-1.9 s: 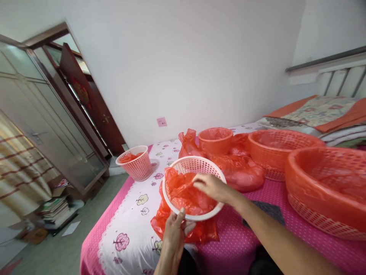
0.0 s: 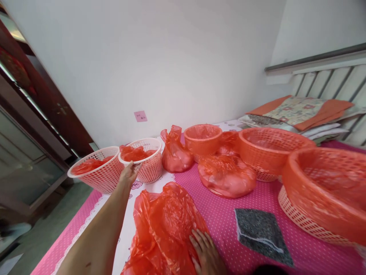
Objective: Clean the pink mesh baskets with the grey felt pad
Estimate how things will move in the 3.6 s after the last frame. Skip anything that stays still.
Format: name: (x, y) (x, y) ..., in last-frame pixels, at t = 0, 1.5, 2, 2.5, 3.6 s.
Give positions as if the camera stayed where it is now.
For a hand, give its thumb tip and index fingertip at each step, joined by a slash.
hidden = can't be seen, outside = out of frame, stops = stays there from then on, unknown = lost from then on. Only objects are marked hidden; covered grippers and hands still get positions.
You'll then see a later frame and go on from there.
large pink mesh basket: (327, 199) outside outside (237, 266) hidden
red plastic liner bag: (328, 183) outside outside (244, 274) outside
right hand: (198, 256)/(188, 237) outside/(356, 218) outside outside outside

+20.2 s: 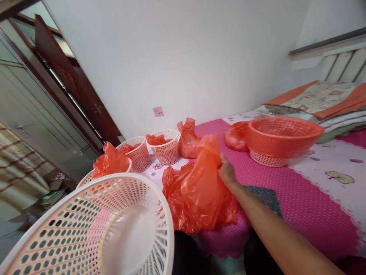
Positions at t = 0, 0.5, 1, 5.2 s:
small pink mesh basket: hidden hidden (183, 191) (175, 220)
red plastic liner bag: (204, 183) (200, 187) (224, 188) (224, 188)
right hand: (212, 162)/(212, 161) (188, 201)/(186, 183) (204, 194)/(203, 192) unknown

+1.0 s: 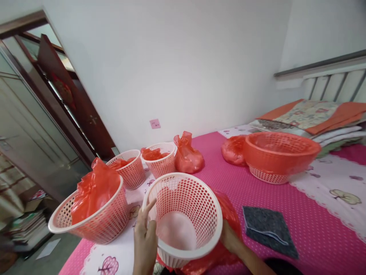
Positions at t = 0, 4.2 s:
small pink mesh basket: (182, 218) (172, 261)
left hand: (154, 216)/(155, 199) (154, 229)/(139, 215)

